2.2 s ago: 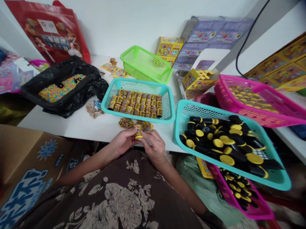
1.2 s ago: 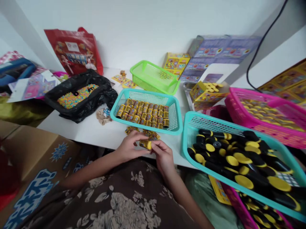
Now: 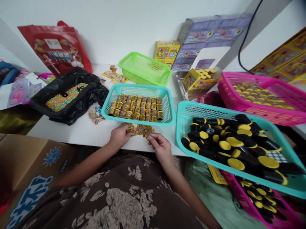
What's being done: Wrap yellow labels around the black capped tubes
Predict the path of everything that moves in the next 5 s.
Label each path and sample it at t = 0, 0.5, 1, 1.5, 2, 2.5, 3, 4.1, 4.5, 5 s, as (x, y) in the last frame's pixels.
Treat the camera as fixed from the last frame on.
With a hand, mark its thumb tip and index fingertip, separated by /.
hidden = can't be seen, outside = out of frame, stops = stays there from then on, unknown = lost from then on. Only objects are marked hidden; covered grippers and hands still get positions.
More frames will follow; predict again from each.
black tube with yellow cap: hidden hidden hidden (185, 141) (189, 127) (137, 135) (139, 145) (143, 143) stops
yellow printed label: (147, 134) (139, 131) (151, 140) (144, 131) (132, 128) (127, 130) (133, 134) (134, 143) (134, 143) (134, 140)
left hand: (133, 133)/(130, 132) (139, 134)/(132, 135) (152, 141)/(148, 143) (148, 133)/(139, 136) (136, 130)/(131, 130) (130, 128)/(128, 132) (136, 134)/(133, 140) (139, 146)/(135, 146) (137, 146)/(135, 146) (137, 143)/(133, 146)
right hand: (149, 137)/(149, 137) (140, 134)/(141, 133) (162, 142)/(159, 142) (193, 144)/(187, 142) (184, 132)/(186, 127) (137, 135)/(135, 134) (137, 139)/(137, 141) (143, 137)/(144, 140) (142, 137)/(143, 141) (138, 143)/(138, 145)

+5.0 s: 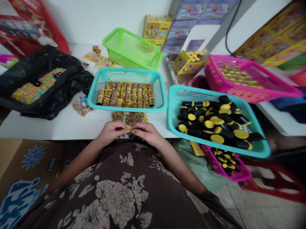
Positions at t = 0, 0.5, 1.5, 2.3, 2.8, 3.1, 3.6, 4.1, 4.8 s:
black tube with yellow cap: (134, 130) (141, 130) (133, 133) (129, 125) (129, 130) (129, 131) (129, 126) (130, 127) (129, 122)
yellow printed label: (128, 128) (129, 132) (126, 135) (125, 130) (127, 133) (127, 133) (127, 130) (126, 128) (129, 121)
left hand: (130, 131)/(127, 134) (131, 132)/(126, 134) (130, 137)/(129, 135) (129, 123)/(128, 126) (130, 128)/(129, 128) (130, 128)/(129, 129) (127, 124)/(128, 125) (127, 120)/(130, 121) (127, 118)/(130, 119)
right hand: (132, 130)/(132, 133) (139, 124)/(136, 126) (130, 127)/(131, 129) (128, 127)/(125, 119) (130, 129)/(128, 125) (132, 128)/(129, 125) (129, 130)/(126, 121) (131, 130)/(129, 119) (131, 127)/(129, 118)

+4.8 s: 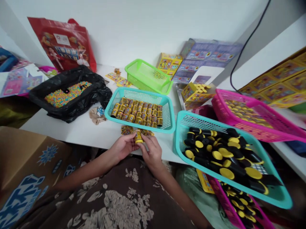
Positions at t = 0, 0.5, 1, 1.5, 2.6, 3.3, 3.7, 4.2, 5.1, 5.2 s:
yellow printed label: (139, 136) (139, 137) (136, 142) (138, 140) hidden hidden hidden hidden hidden hidden
yellow printed label: hidden hidden hidden hidden (140, 137) (135, 136) (135, 141) (140, 145) (143, 139) (142, 139)
left hand: (137, 133)/(139, 134) (139, 134)/(139, 136) (140, 136)/(141, 139) (145, 144)/(141, 140) (130, 133)/(128, 134) (133, 141)/(134, 135) (135, 138)/(133, 143) (142, 146)/(135, 147) (144, 141)/(141, 142) (142, 142)/(141, 142)
right hand: (140, 142)/(140, 133) (141, 142)/(138, 136) (143, 142)/(141, 139) (149, 140)/(146, 138) (144, 138)/(143, 139) (134, 137)/(134, 140) (136, 140)/(138, 143) (183, 140)/(183, 141) (156, 144)/(160, 137) (147, 143)/(151, 136)

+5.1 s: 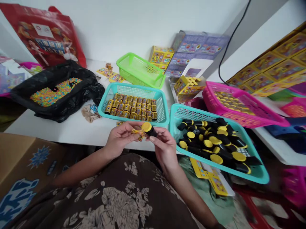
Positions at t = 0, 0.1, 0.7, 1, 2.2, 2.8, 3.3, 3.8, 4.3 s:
yellow printed label: (138, 134) (137, 134) (133, 133) (136, 137) (132, 135) (138, 137) (137, 139) (134, 141) (136, 142)
black tube with yellow cap: (149, 130) (145, 131) (144, 133) (144, 134) (138, 133) (146, 132) (145, 135) (141, 136) (142, 136)
left hand: (139, 136)/(136, 136) (137, 136)/(136, 137) (134, 133)/(131, 135) (139, 137)/(136, 140) (134, 134)/(135, 135) (139, 139)/(135, 140) (141, 144)/(137, 143) (141, 145)/(139, 141) (138, 138)/(139, 141)
right hand: (151, 137)/(155, 131) (142, 137)/(146, 130) (139, 136)/(142, 127) (145, 132)/(144, 126) (144, 136)/(140, 133) (148, 132)/(152, 129) (146, 133)/(150, 131) (141, 136)/(146, 132) (141, 134)/(147, 132)

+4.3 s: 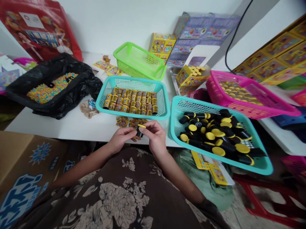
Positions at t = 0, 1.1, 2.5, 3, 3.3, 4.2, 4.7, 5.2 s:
yellow printed label: (135, 136) (133, 136) (134, 137) (134, 136) (133, 135) (132, 142) (132, 139) (132, 139)
left hand: (137, 132)/(138, 136) (135, 132)/(133, 139) (137, 140)/(133, 139) (137, 140)/(133, 136) (138, 140)/(133, 137) (137, 138)/(135, 136) (136, 132)/(134, 135) (136, 133)/(133, 136)

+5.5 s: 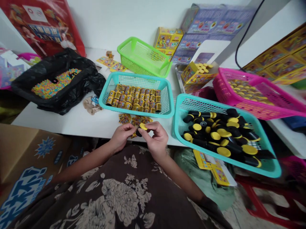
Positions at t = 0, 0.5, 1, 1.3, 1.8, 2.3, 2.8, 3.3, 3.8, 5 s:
yellow printed label: (134, 134) (137, 134) (136, 131) (138, 129) (138, 128) (138, 129) (138, 133) (138, 132) (138, 136) (133, 134)
black tube with yellow cap: (141, 130) (145, 125) (144, 126) (145, 125) (145, 125) (145, 126) (144, 127) (143, 127) (142, 128) (145, 128)
left hand: (139, 128)/(134, 132) (139, 128)/(136, 132) (138, 127)/(136, 128) (138, 129)/(137, 125) (137, 131)/(135, 123) (139, 133)/(138, 125) (140, 134)/(141, 128) (141, 135)/(141, 128) (141, 135)/(142, 130) (142, 140)/(141, 129)
right hand: (140, 129)/(146, 128) (148, 122)/(151, 125) (144, 126)/(150, 125) (146, 123)/(151, 124) (146, 123)/(152, 123) (145, 125)/(151, 123) (144, 125)/(150, 124) (145, 125)/(150, 124) (144, 126)/(149, 126) (148, 125)/(152, 125)

